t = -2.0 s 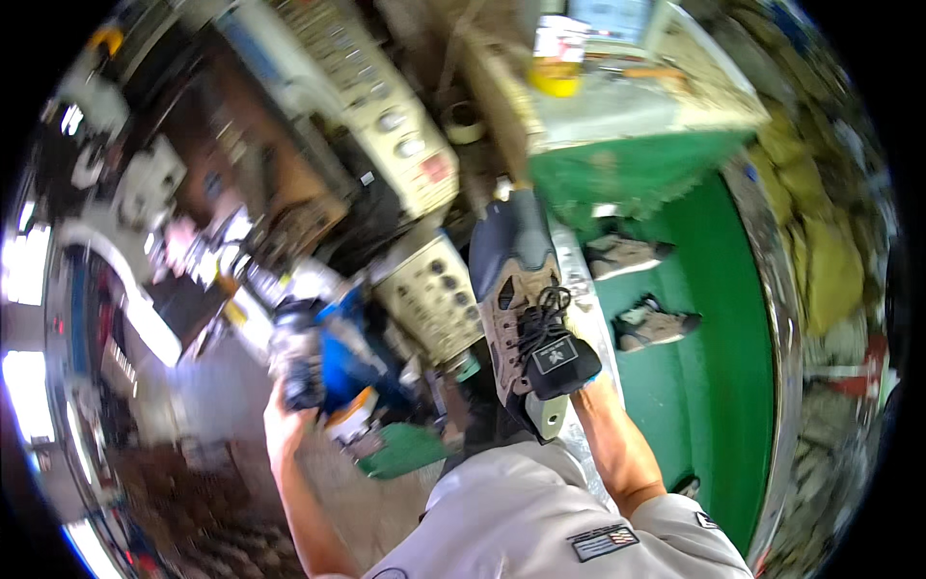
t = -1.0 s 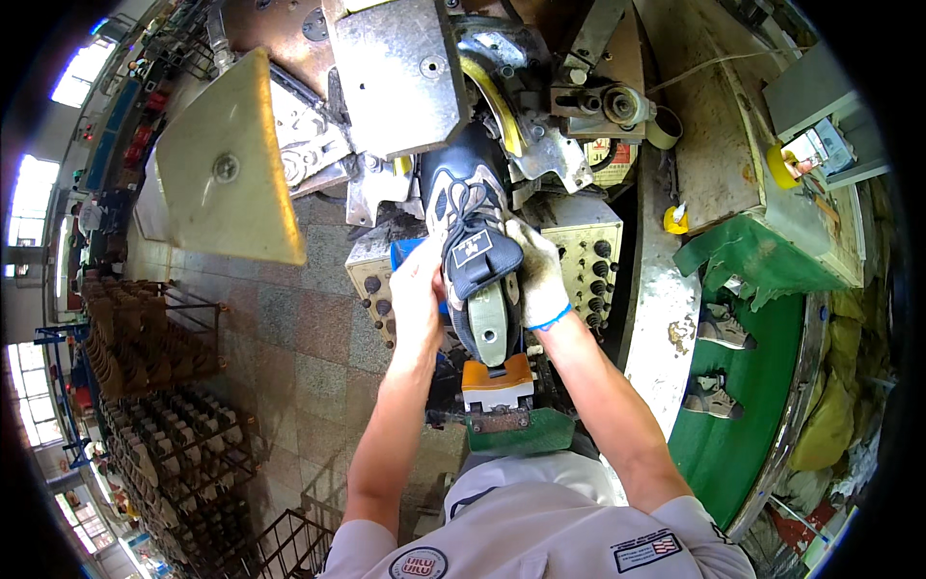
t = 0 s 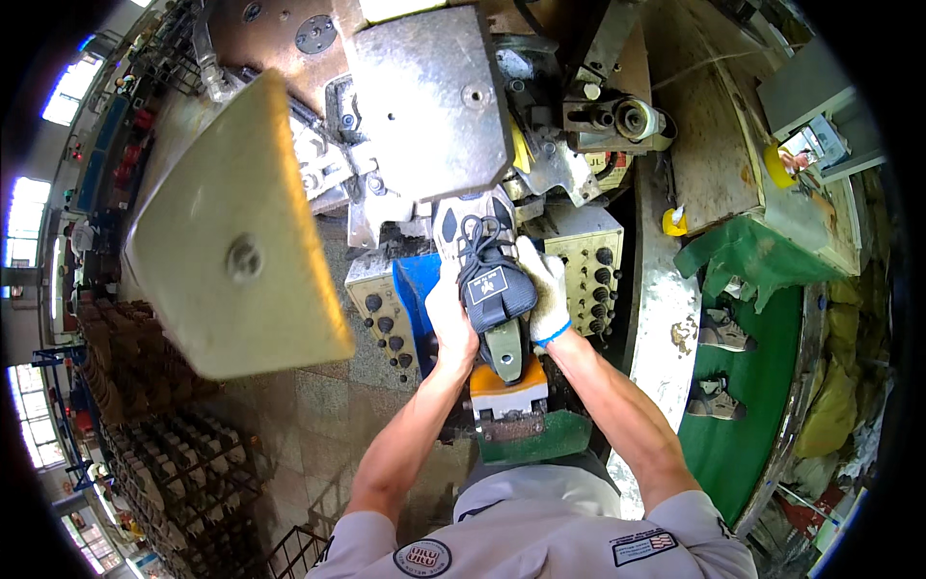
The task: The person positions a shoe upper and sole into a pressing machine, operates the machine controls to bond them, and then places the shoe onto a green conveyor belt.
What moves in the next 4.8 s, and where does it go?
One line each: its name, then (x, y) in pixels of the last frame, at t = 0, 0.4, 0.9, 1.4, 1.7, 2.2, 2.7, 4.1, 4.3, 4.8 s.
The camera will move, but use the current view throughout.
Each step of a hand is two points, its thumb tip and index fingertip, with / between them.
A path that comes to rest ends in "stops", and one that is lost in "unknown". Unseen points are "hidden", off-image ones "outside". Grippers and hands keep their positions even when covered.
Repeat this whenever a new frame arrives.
brown and black shoe on last: hidden (451, 353) (464, 359) (517, 482) (648, 453) (696, 464) (697, 481) stops
brown and black shoe on last: (713, 402) (713, 402) (713, 402) (713, 402) (713, 402) (713, 402) (704, 410) (480, 265) (484, 267) (482, 276)
left hand: (460, 274)/(469, 261) (446, 360)/(428, 352) (485, 377)/(463, 373) (462, 502)/(464, 461) (626, 405)/(636, 380) (683, 410)/(675, 397) (650, 407)/(642, 399) (435, 259)/(431, 240) (452, 279)/(474, 272) (456, 276)/(471, 270)
right hand: (519, 247)/(500, 254) (607, 291)/(582, 274) (650, 356)/(639, 332) (589, 418)/(528, 388) (692, 401)/(669, 358) (726, 432)/(716, 427) (707, 413)/(708, 409) (516, 254)/(500, 229) (520, 251)/(501, 235) (517, 252)/(499, 245)

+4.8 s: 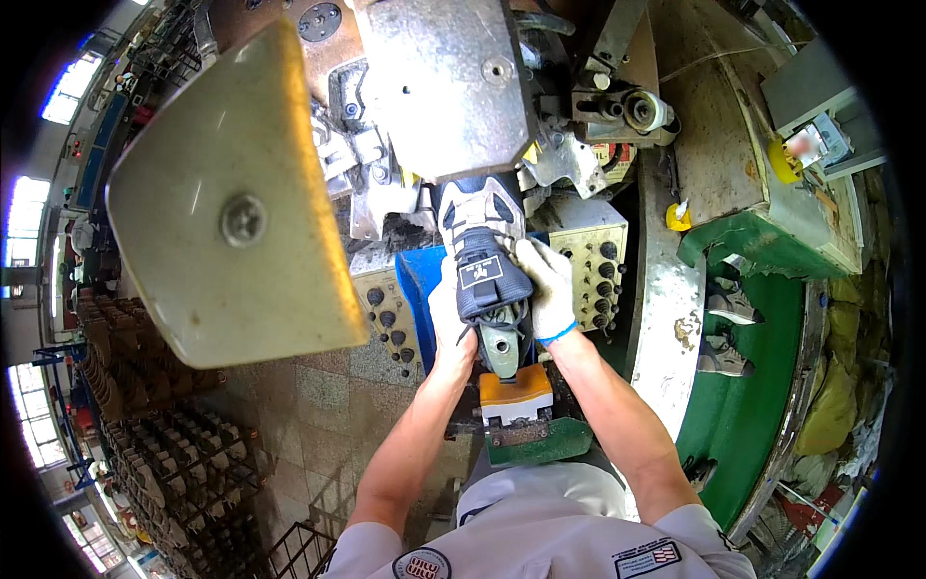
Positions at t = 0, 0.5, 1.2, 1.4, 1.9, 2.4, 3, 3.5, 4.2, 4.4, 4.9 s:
brown and black shoe on last: hidden hidden (474, 345) (461, 389) (589, 434) (700, 433) (698, 464) stops
brown and black shoe on last: (723, 358) (723, 358) (723, 358) (723, 358) (723, 358) (723, 358) (727, 373) (634, 359) (491, 260) (487, 263) (482, 267)
left hand: (460, 268)/(476, 262) (451, 264)/(471, 259) (497, 366)/(476, 364) (468, 413)/(450, 392) (547, 444)/(541, 394) (681, 400)/(672, 380) (641, 384)/(635, 371) (570, 300)/(568, 297) (436, 247)/(426, 225) (442, 265)/(474, 267) (442, 260)/(469, 269)
right hand: (523, 243)/(504, 236) (526, 235)/(506, 234) (660, 331)/(648, 308) (653, 341)/(639, 315) (636, 374)/(594, 354) (724, 399)/(719, 395) (719, 384)/(716, 371) (665, 343)/(634, 319) (533, 238)/(514, 214) (524, 240)/(509, 221) (520, 238)/(499, 238)

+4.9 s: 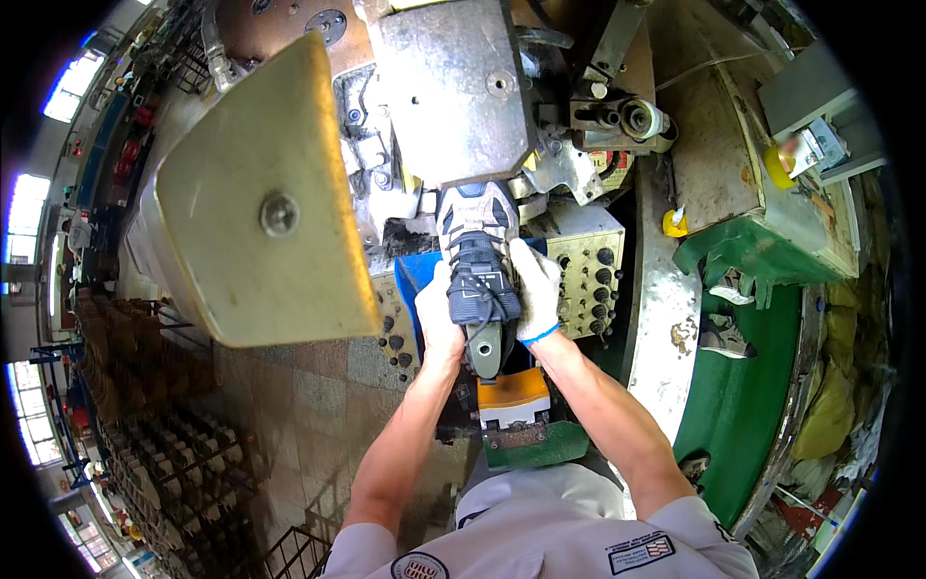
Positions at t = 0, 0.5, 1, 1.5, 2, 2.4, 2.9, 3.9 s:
brown and black shoe on last: hidden hidden (468, 343) (437, 434) (634, 404) (671, 410) (699, 486) (699, 486)
brown and black shoe on last: (480, 272) (484, 278) (477, 291) stops
brown and black shoe on last: (723, 339) (723, 339) (723, 339) (723, 339) (723, 339) (723, 339) (725, 358) (529, 306)
left hand: (440, 266)/(467, 275) (440, 279)/(456, 272) (487, 370)/(460, 375) (419, 494)/(426, 456) (684, 397)/(677, 373) (719, 395)/(709, 387) (645, 394)/(640, 382) (458, 281)/(445, 257)
right hand: (517, 244)/(497, 244) (529, 239)/(510, 243) (662, 345)/(647, 323) (604, 416)/(563, 365) (728, 382)/(700, 361) (745, 389)/(732, 385) (718, 348)/(716, 351) (564, 284)/(543, 265)

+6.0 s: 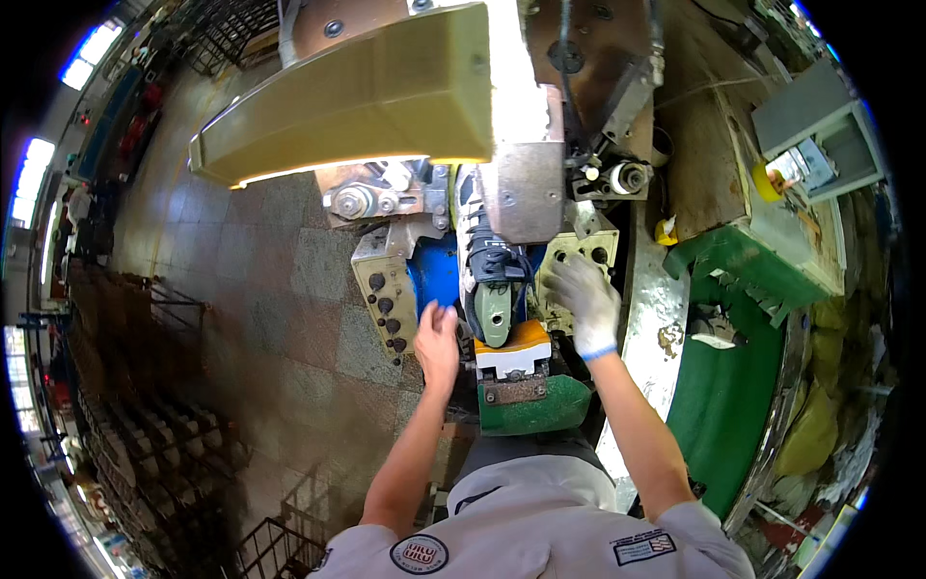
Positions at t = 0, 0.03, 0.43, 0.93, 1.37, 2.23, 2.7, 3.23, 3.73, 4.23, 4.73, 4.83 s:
brown and black shoe on last: hidden hidden (473, 328) (492, 431) (667, 400) (722, 440) stops
brown and black shoe on last: (713, 329) (713, 329) (713, 329) (713, 329) (713, 329) (713, 329) (706, 336) (550, 310) (497, 245) stops
left hand: (451, 311)/(437, 304) (458, 326)/(432, 319) (483, 358)/(462, 341) (451, 453)/(456, 420) (685, 324)/(675, 333) (656, 386)/(647, 380) (625, 345)/(616, 339) (498, 279)/(490, 267) (450, 244)/(432, 214) (456, 244)/(486, 248) (454, 248)/(477, 264) (456, 250)/(473, 268)
right hand: (586, 272)/(571, 256) (602, 284)/(587, 265) (648, 325)/(630, 308) (598, 364)/(528, 330) (700, 382)/(695, 334) (704, 358)/(705, 375) (702, 363)/(690, 337) (581, 298)/(564, 280) (533, 227)/(518, 210) (528, 222)/(510, 214) (531, 227)/(509, 231) (523, 232)/(508, 230)

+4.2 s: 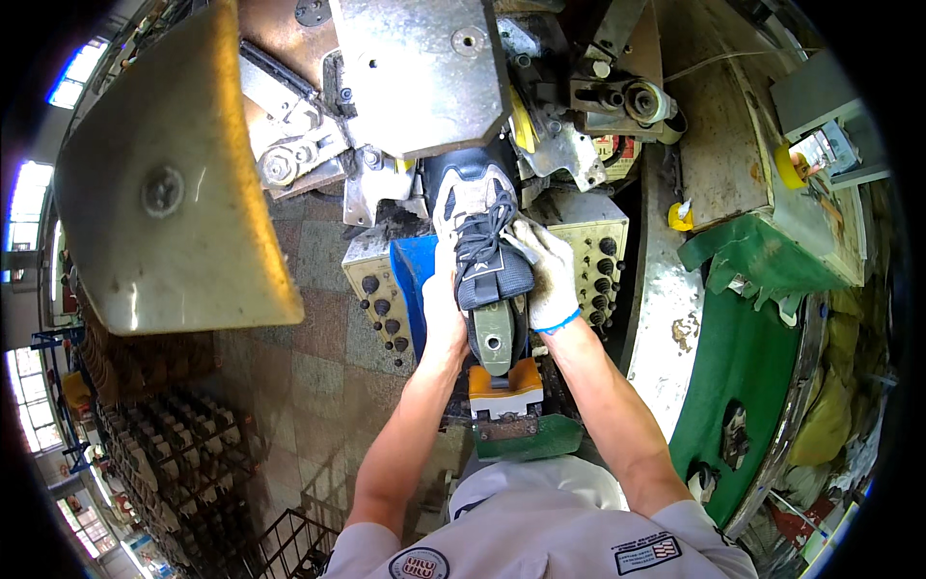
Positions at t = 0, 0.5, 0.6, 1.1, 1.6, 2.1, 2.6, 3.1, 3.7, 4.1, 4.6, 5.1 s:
brown and black shoe on last: hidden hidden hidden hidden (470, 322) (436, 431) (660, 410) (680, 419) (684, 475) stops
brown and black shoe on last: hidden hidden hidden hidden (734, 289) (734, 289) (734, 289) (734, 289) (727, 300) (663, 341) (515, 300) (469, 255)
left hand: (443, 251)/(478, 251) (444, 251)/(470, 267) (446, 253)/(466, 270) (436, 257)/(456, 253) (481, 359)/(455, 347) (406, 491)/(416, 456) (701, 392)/(696, 394) (698, 399)/(689, 383) (613, 395)/(604, 388) (633, 278)/(625, 259) (450, 266)/(441, 244) (423, 236)/(412, 208)
right hand: (521, 224)/(503, 213) (526, 228)/(503, 231) (519, 232)/(503, 230) (531, 227)/(509, 233) (655, 330)/(632, 311) (640, 423)/(555, 369) (744, 408)/(725, 374) (736, 387)/(720, 399) (724, 304)/(722, 295) (653, 355)/(645, 329) (560, 297)/(547, 254) (509, 242)/(503, 213)

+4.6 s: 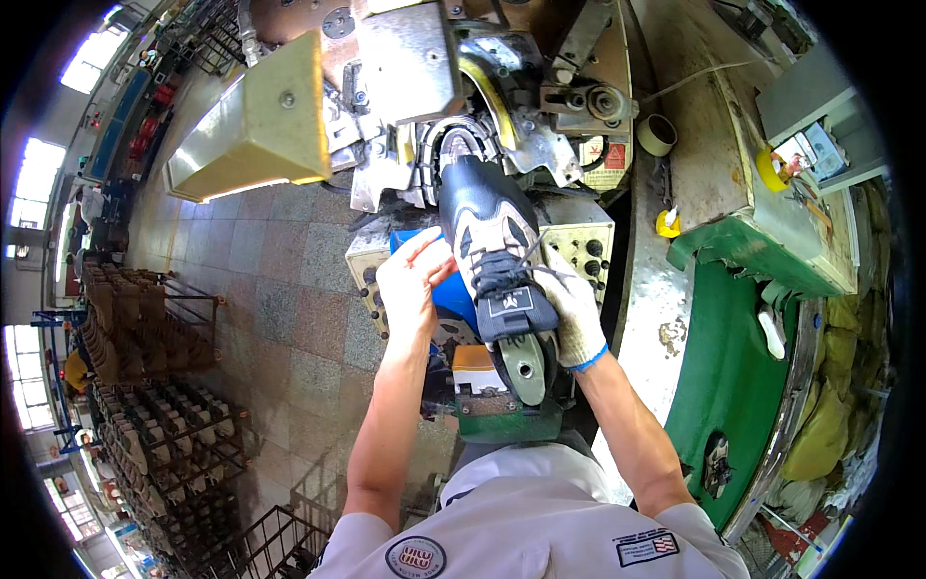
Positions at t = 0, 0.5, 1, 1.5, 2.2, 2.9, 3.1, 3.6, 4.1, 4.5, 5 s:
brown and black shoe on last: hidden hidden hidden hidden hidden hidden hidden (454, 330) (398, 393) (571, 385) (704, 405)
brown and black shoe on last: (496, 275) (459, 237) (465, 235) (462, 231) (469, 232) (465, 237) (459, 242) stops
left hand: (443, 250)/(436, 233) (421, 223)/(413, 200) (430, 242)/(457, 232) (422, 233)/(453, 233) (439, 238)/(471, 240) (440, 233)/(456, 231) (425, 264)/(438, 259) (480, 340)/(442, 342) (401, 419)/(390, 375) (492, 341)/(501, 314) (726, 355)/(716, 348)
right hand: (538, 277)/(529, 242) (496, 231)/(493, 207) (500, 227)/(493, 209) (498, 230)/(504, 207) (508, 223)/(509, 208) (502, 224)/(483, 220) (529, 236)/(520, 227) (618, 319)/(612, 299) (590, 340)/(572, 306) (613, 322)/(575, 308) (732, 378)/(721, 355)

